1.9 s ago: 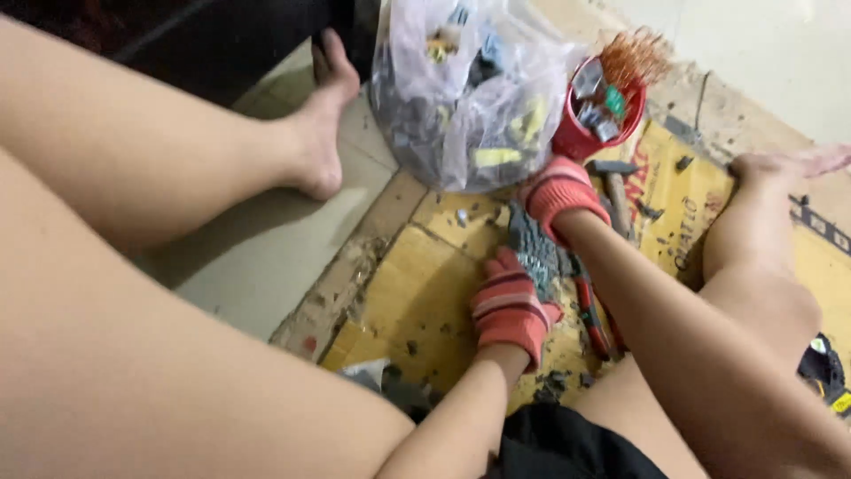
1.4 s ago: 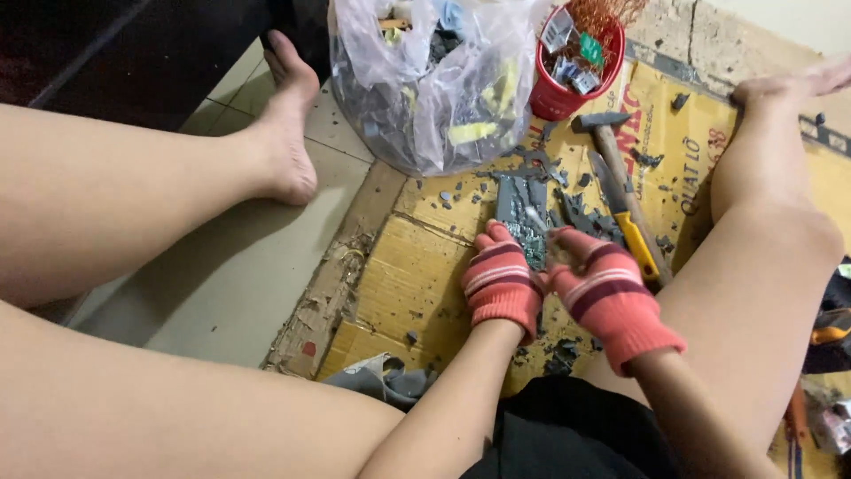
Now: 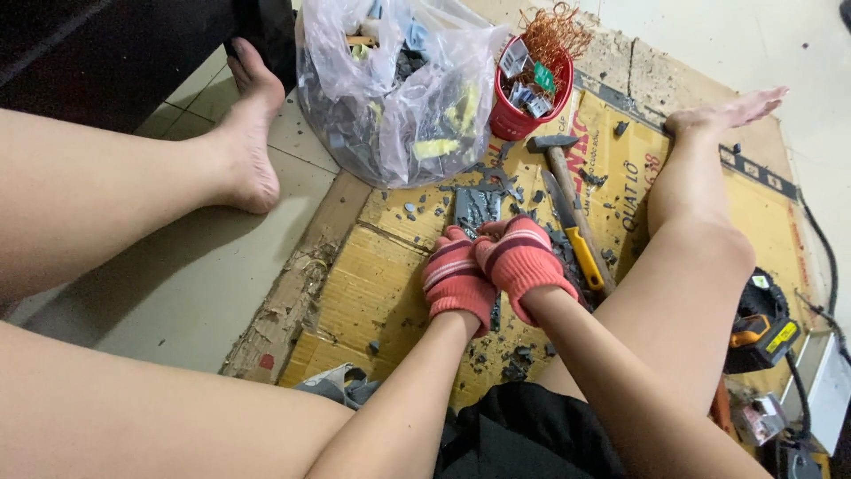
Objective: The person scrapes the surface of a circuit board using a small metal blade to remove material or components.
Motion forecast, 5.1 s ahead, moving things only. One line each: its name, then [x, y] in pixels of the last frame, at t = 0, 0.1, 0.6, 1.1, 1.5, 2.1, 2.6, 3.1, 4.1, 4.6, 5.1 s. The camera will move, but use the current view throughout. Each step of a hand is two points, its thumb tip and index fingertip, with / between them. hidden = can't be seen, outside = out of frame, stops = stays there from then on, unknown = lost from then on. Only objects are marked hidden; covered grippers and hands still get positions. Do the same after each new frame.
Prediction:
gray-coated green circuit board: [476, 226] [477, 223] [475, 218] [480, 200] [493, 251] [492, 252] [489, 249] [504, 254] [491, 237] stops
small flat metal scraping blade: hidden hidden hidden hidden [535, 186] [493, 194] [483, 196] [563, 187] hidden hidden hidden
left hand: [489, 256]/[452, 240] [489, 256]/[452, 241] [492, 270]/[451, 236] [495, 267]/[465, 243] [516, 288]/[458, 245] [518, 288]/[463, 242] [518, 287]/[468, 247] [519, 290]/[466, 243] [500, 260]/[467, 248] [491, 260]/[462, 248] [491, 261]/[460, 249]
right hand: [482, 247]/[479, 240] [478, 245]/[478, 237] [482, 243]/[474, 233] [461, 210]/[471, 200] [507, 190]/[528, 174] [479, 218]/[501, 204] [477, 207]/[493, 194] [549, 208]/[562, 170] [492, 265]/[492, 257] stops

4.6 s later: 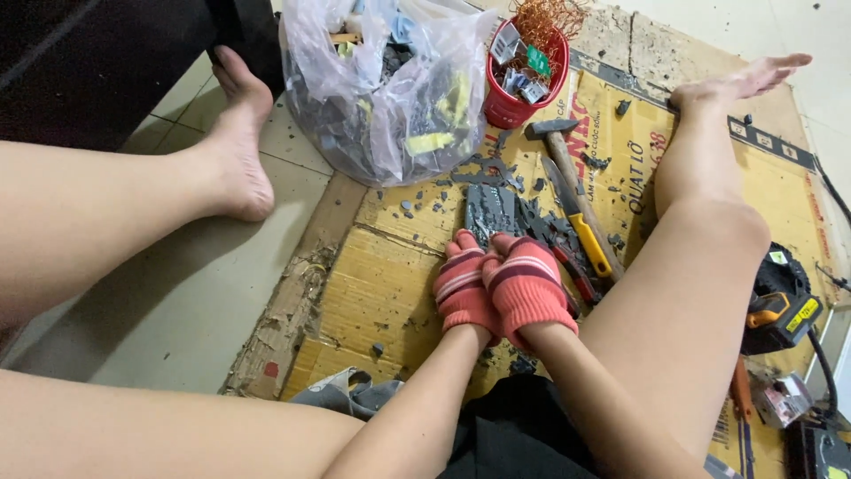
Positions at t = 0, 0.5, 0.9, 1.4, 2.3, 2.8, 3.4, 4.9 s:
gray-coated green circuit board: [488, 229] [490, 228] [497, 227] [502, 238] [505, 241] [510, 232] stops
small flat metal scraping blade: hidden hidden hidden [513, 241] [517, 234] [522, 226] [525, 227] [534, 217]
left hand: [495, 251]/[465, 241] [495, 253]/[463, 243] [484, 251]/[479, 254] [486, 245]/[469, 246] [537, 276]/[476, 232] [538, 262]/[486, 224] [519, 256]/[476, 232] [533, 273]/[481, 233]
right hand: [488, 256]/[488, 246] [490, 260]/[489, 247] [505, 241]/[502, 227] [517, 256]/[512, 239] [517, 246]/[514, 235] [528, 247]/[522, 232] [528, 250]/[524, 234] [535, 232]/[538, 222]

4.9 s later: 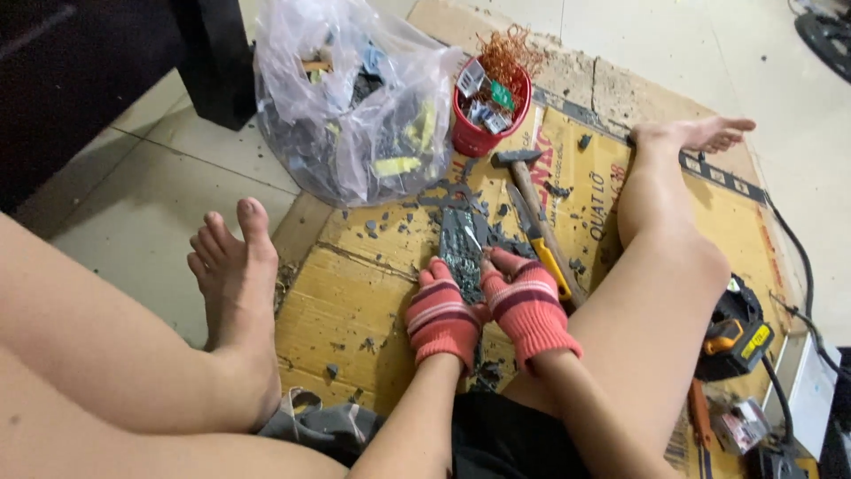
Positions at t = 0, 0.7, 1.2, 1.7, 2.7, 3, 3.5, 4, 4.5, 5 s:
gray-coated green circuit board: [463, 263] [459, 257] [459, 235] [458, 243] [457, 264] [448, 254] [436, 233] [445, 257] stops
small flat metal scraping blade: [481, 250] [462, 254] hidden hidden [521, 238] [510, 249] [525, 232] [506, 237] [477, 266] [478, 260]
left hand: [484, 304]/[436, 264] [473, 292]/[436, 260] [425, 283]/[437, 260] [488, 330]/[465, 303] [486, 270]/[435, 242] [480, 250]/[430, 236] [453, 189]/[457, 229] [485, 241]/[442, 248] [475, 271]/[413, 229] [475, 272]/[414, 234]
right hand: [481, 266]/[487, 254] [463, 269]/[463, 259] [453, 249]/[453, 237] [455, 220]/[459, 208] [509, 249]/[513, 243] [506, 264]/[498, 243] [517, 245]/[521, 237] [502, 254]/[508, 243] [486, 282]/[480, 267] [490, 277]/[478, 259]

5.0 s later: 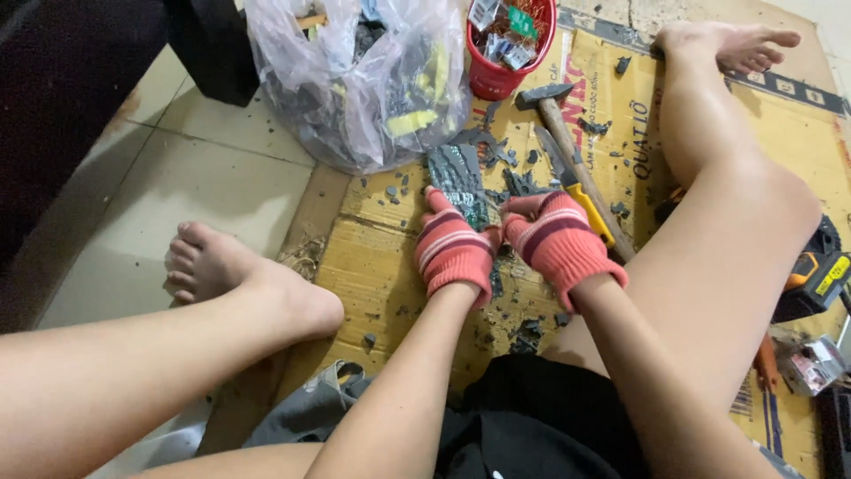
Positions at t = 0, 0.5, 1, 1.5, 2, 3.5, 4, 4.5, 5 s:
small flat metal scraping blade: [500, 213] [496, 214] [497, 215] [498, 216] [499, 218] [491, 178] [500, 160] [500, 212] [490, 211]
left hand: [499, 226]/[430, 191] [428, 193]/[459, 226] [456, 205]/[452, 217] [452, 214]/[445, 217] [494, 240]/[430, 203] [497, 248]/[432, 209] [498, 251]/[433, 207] [507, 238]/[436, 208] [498, 248]/[438, 211]
right hand: [514, 230]/[501, 211] [494, 236]/[490, 227] [499, 220]/[494, 208] [482, 202]/[482, 196] [510, 233]/[499, 224] [484, 207]/[503, 194] [492, 195]/[512, 181] [504, 242]/[502, 211] [494, 227]/[490, 219]

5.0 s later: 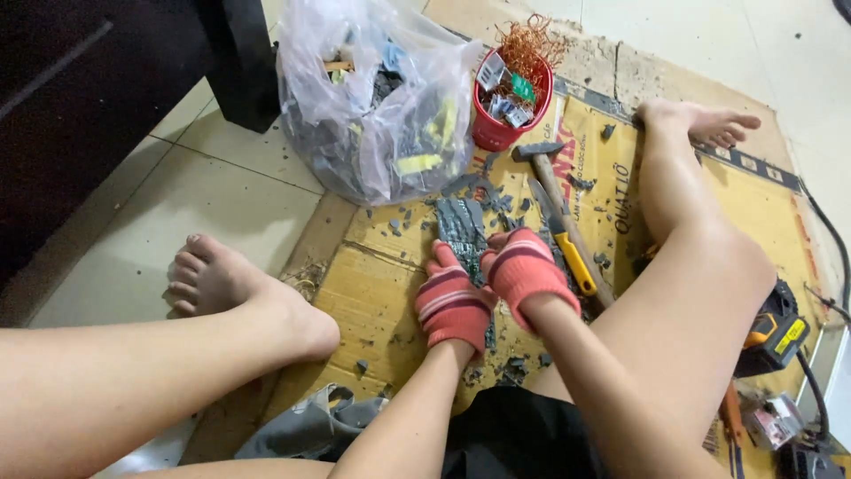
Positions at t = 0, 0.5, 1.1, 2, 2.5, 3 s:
small flat metal scraping blade: [484, 249] [481, 243] [476, 235] hidden hidden [527, 223]
right hand: [488, 263]/[483, 255] [484, 253]/[482, 243] [482, 251]/[481, 247] [478, 235]/[474, 231] [477, 217]/[480, 212] [515, 231]/[523, 228]

